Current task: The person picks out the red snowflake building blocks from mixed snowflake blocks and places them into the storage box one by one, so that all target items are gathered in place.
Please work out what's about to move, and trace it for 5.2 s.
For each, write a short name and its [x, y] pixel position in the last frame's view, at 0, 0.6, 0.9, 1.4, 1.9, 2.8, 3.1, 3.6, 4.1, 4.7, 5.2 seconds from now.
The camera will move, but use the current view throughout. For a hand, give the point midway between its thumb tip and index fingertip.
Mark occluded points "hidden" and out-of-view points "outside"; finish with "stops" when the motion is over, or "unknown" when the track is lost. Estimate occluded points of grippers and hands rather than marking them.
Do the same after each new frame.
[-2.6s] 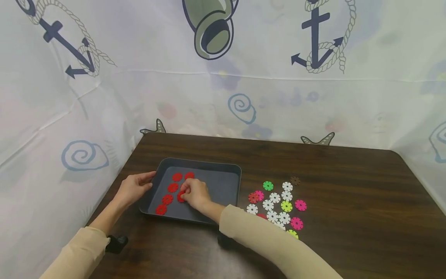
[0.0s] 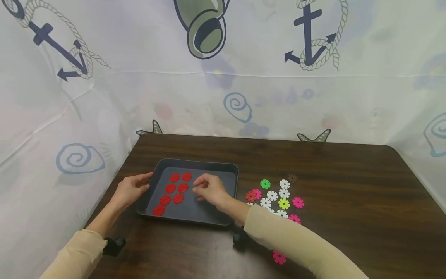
right hand: [188, 188] [204, 185] [213, 185] [231, 185] [241, 191] [249, 195] [250, 197] [252, 203] [253, 209] [253, 214] [252, 216]

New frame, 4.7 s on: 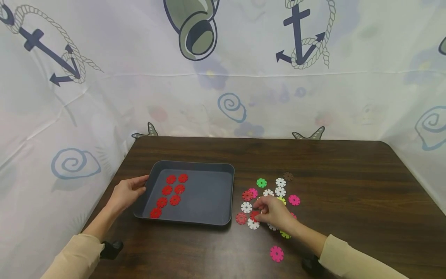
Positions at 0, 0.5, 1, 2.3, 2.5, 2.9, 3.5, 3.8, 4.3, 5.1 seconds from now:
red snowflake block: [256, 216] [256, 216] [256, 217] [257, 215] [257, 214] [253, 204] [230, 197] [212, 198] [192, 200] [174, 207]
right hand: [249, 213] [248, 215] [249, 217] [251, 213] [251, 212] [247, 203] [224, 196] [206, 196] [187, 197] [169, 205]

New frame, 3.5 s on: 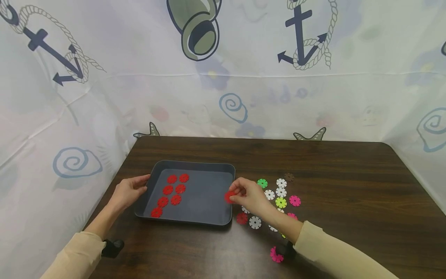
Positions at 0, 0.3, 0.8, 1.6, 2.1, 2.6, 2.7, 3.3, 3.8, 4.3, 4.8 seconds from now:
red snowflake block: [231, 197] [213, 198] [194, 200] [175, 207] [171, 210] stops
right hand: [225, 195] [207, 196] [188, 197] [170, 205] [166, 208] [165, 209] [165, 209] [165, 209] [165, 209] [169, 206] [177, 203]

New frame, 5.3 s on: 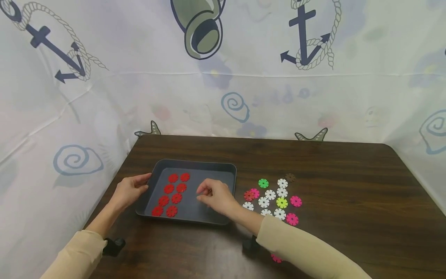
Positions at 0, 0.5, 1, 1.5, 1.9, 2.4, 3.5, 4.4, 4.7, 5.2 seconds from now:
red snowflake block: [249, 195] [249, 195] [249, 195] [249, 195] [249, 195] [249, 195] [249, 196] [249, 196] [249, 194] [249, 185]
right hand: [192, 196] [208, 192] [223, 187] [236, 187] [241, 188] [242, 192] [242, 196] [244, 194] [245, 193] [243, 183]

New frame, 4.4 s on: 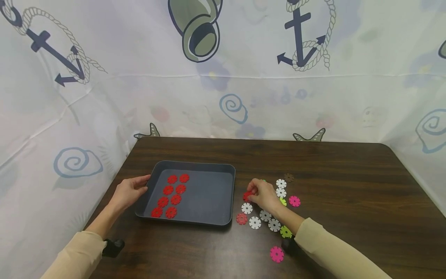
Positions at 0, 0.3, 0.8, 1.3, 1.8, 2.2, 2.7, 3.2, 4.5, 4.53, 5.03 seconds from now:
red snowflake block: [247, 196] [248, 195] [248, 185] [229, 180] [209, 185] [198, 187] [193, 189] stops
right hand: [243, 194] [244, 193] [242, 183] [223, 178] [203, 184] [193, 186] [188, 187] [188, 187] [190, 184] [190, 184] [197, 181]

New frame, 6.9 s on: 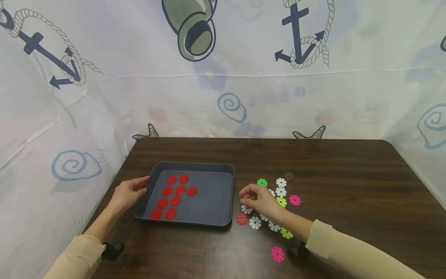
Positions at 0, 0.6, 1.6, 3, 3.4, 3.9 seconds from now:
red snowflake block: [242, 219] [242, 219] [241, 219] [245, 216] [247, 205] [226, 201]
right hand: [235, 198] [235, 211] [235, 218] [239, 214] [241, 203] [220, 198]

